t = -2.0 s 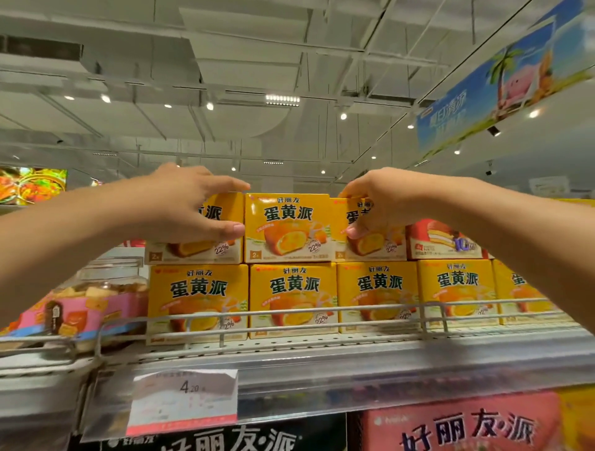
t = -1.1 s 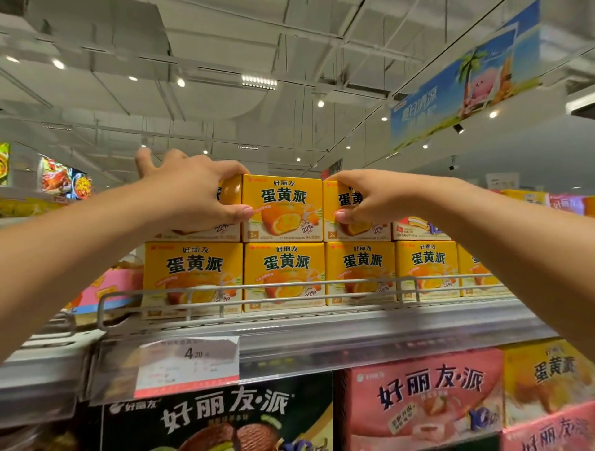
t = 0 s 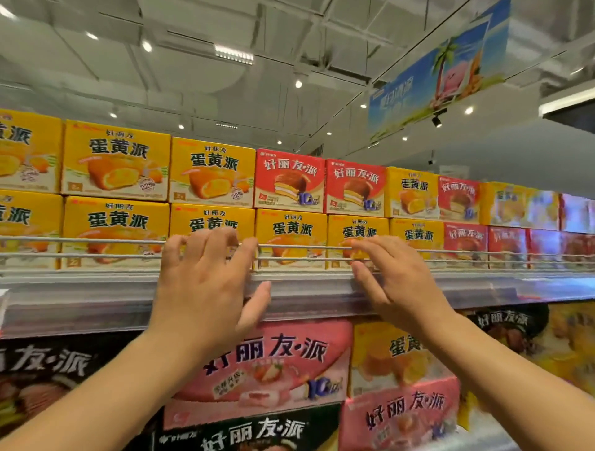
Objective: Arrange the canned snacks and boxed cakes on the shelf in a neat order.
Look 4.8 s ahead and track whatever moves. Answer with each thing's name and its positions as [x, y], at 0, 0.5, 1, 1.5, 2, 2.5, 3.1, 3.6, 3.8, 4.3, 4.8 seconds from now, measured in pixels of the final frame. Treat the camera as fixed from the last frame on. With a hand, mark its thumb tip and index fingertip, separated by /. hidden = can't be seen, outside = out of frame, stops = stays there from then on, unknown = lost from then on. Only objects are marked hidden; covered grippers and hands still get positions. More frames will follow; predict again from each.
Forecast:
small red chocolate pie box: [355, 188] [355, 188] [353, 188] [358, 182] [466, 238] outside outside outside outside outside [550, 166]
small yellow egg-yolk pie box: [505, 205] [505, 205] [505, 205] [505, 205] [505, 205] [505, 205] [505, 205] [509, 204] [525, 203] [554, 242] [520, 252]
left hand: [261, 289]/[241, 255] [337, 274]/[311, 243] [339, 277]/[320, 252] [343, 278]/[322, 256] [361, 278]/[339, 251] [505, 290]/[472, 255] [538, 244]/[510, 206] [522, 214]/[508, 180] [532, 215]/[532, 172] [571, 263]/[549, 211] [541, 277]/[516, 218]
right hand: [356, 263]/[351, 245] [371, 268]/[362, 243] [339, 193]/[353, 138] [345, 203]/[352, 152] [468, 261]/[471, 194] outside outside outside outside outside [528, 178]/[519, 147]

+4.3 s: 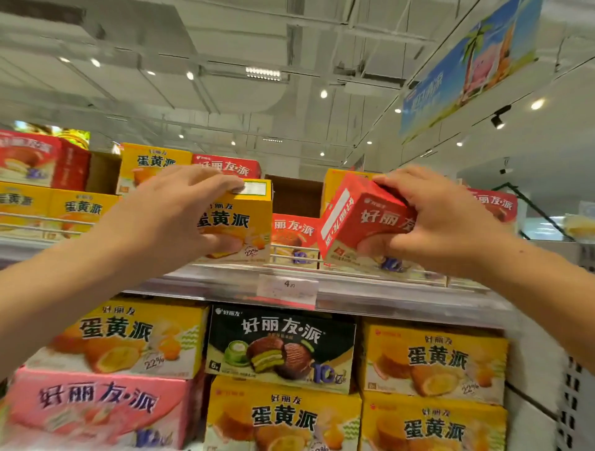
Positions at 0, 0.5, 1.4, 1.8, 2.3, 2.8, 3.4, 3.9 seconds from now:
small red chocolate pie box: [370, 228] [287, 133] [288, 188] stops
small yellow egg-yolk pie box: [231, 221] [144, 225] [158, 227] [175, 227] [244, 242] [245, 244] [153, 250] outside
small yellow egg-yolk pie box: [337, 186] [337, 186] [337, 186] [337, 186] [358, 196] [360, 193] [308, 238] outside
left hand: [238, 248]/[239, 183] [143, 253]/[159, 187] [161, 245]/[183, 188] [179, 244]/[196, 185] [251, 257]/[261, 205] [254, 261]/[263, 207] [161, 274]/[172, 202] outside
right hand: [360, 251]/[362, 180] [270, 150]/[275, 115] [270, 195]/[276, 175] [282, 184]/[287, 146] [348, 212]/[347, 172] [351, 216]/[352, 168] [300, 272]/[292, 205] outside/[3, 245]

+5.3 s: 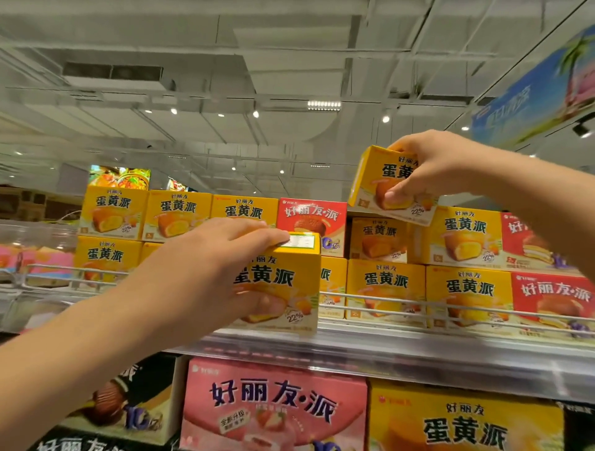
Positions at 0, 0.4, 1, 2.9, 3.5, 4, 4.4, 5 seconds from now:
small red chocolate pie box: [312, 223] [312, 223] [312, 223] [380, 307] [404, 321] [399, 317] [402, 330] outside
small yellow egg-yolk pie box: [270, 282] [265, 281] [264, 287] [279, 170] [314, 195] [310, 227] [325, 231] [325, 231]
small yellow egg-yolk pie box: [395, 186] [392, 185] [382, 231] stops
left hand: [279, 304]/[286, 235] [270, 302]/[282, 234] [271, 307]/[283, 238] [295, 189]/[305, 138] [326, 205]/[322, 166] [321, 238]/[317, 203] [363, 231]/[359, 198] outside
right hand: [383, 199]/[383, 165] [380, 197]/[384, 164] [373, 244]/[368, 218] [385, 325]/[375, 251] [407, 336]/[398, 262] [405, 328]/[395, 257] [415, 346]/[403, 273] outside

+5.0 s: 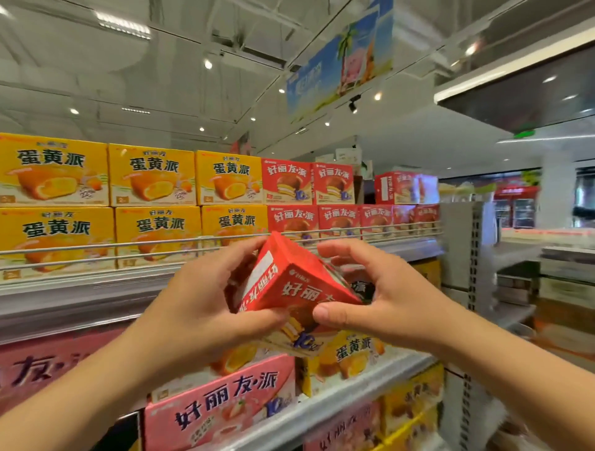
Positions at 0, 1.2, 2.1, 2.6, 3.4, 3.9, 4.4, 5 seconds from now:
small red chocolate pie box: [296, 296] [419, 157] [370, 186] stops
left hand: [292, 324]/[292, 240] [367, 182]/[332, 149] [329, 189]/[325, 158] [326, 180]/[324, 163] [335, 187]/[307, 160] [349, 192]/[316, 162] [344, 190]/[321, 158] [362, 266]/[346, 238]
right hand: [315, 314]/[312, 243] [422, 160]/[416, 134] [367, 179]/[357, 173] [413, 181]/[401, 178] [401, 184]/[396, 181] [406, 194]/[393, 177] [403, 194]/[389, 175] [386, 261]/[377, 231]

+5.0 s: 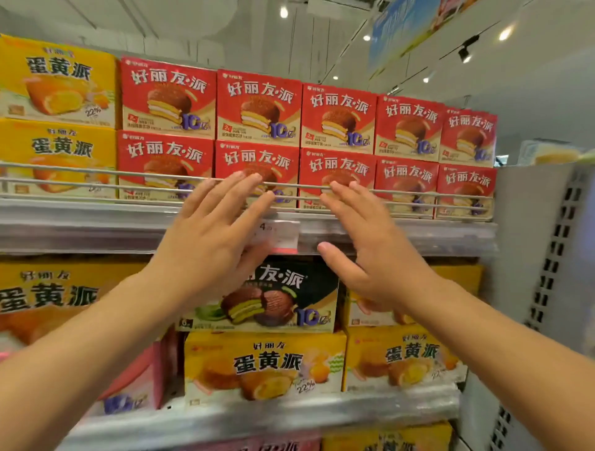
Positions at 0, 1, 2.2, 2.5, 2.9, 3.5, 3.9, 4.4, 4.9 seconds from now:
dark green matcha pie box: [260, 296] [268, 295] outside outside outside outside outside outside outside
left hand: [268, 245]/[263, 198] [228, 303]/[216, 249] outside unknown
right hand: [318, 245]/[320, 193] [312, 295]/[323, 250] outside/[145, 401] outside outside outside outside outside outside

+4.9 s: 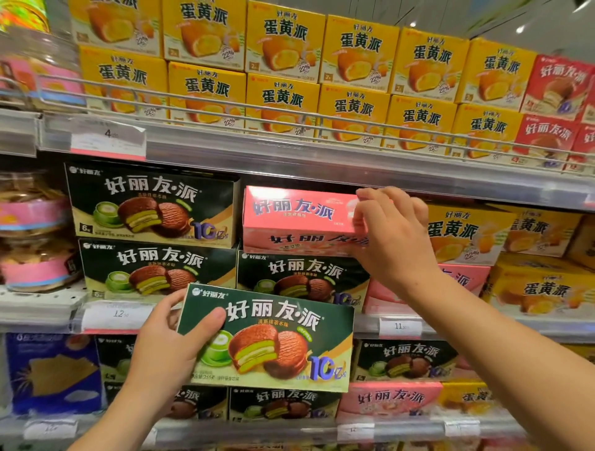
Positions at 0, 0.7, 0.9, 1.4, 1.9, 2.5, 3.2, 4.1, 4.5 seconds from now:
dark green matcha pie box: [265, 338] [239, 285] [272, 256] [312, 228] [316, 225] [309, 219] stops
pink strawberry pie box: [311, 221] [398, 338] [427, 364] [444, 360] [443, 348] [441, 350] [427, 355] [449, 337] [446, 334]
large yellow egg-yolk pie box: [456, 234] [456, 234] [456, 234] [456, 234] [456, 234] [456, 234] [456, 234] [428, 232] [435, 233]
left hand: [220, 316]/[198, 289] [204, 263]/[172, 230] [226, 230]/[183, 202] [284, 214]/[236, 185] [314, 252]/[297, 190] [300, 248]/[295, 188] [383, 339]/[365, 297] [432, 330]/[397, 307] [435, 331]/[388, 304]
right hand: [348, 248]/[358, 216] [439, 355]/[431, 291] [471, 385]/[459, 316] [490, 380]/[479, 316] [480, 364]/[473, 304] [483, 368]/[476, 313] [458, 371]/[448, 309] [466, 244]/[468, 232] [480, 245]/[469, 235]

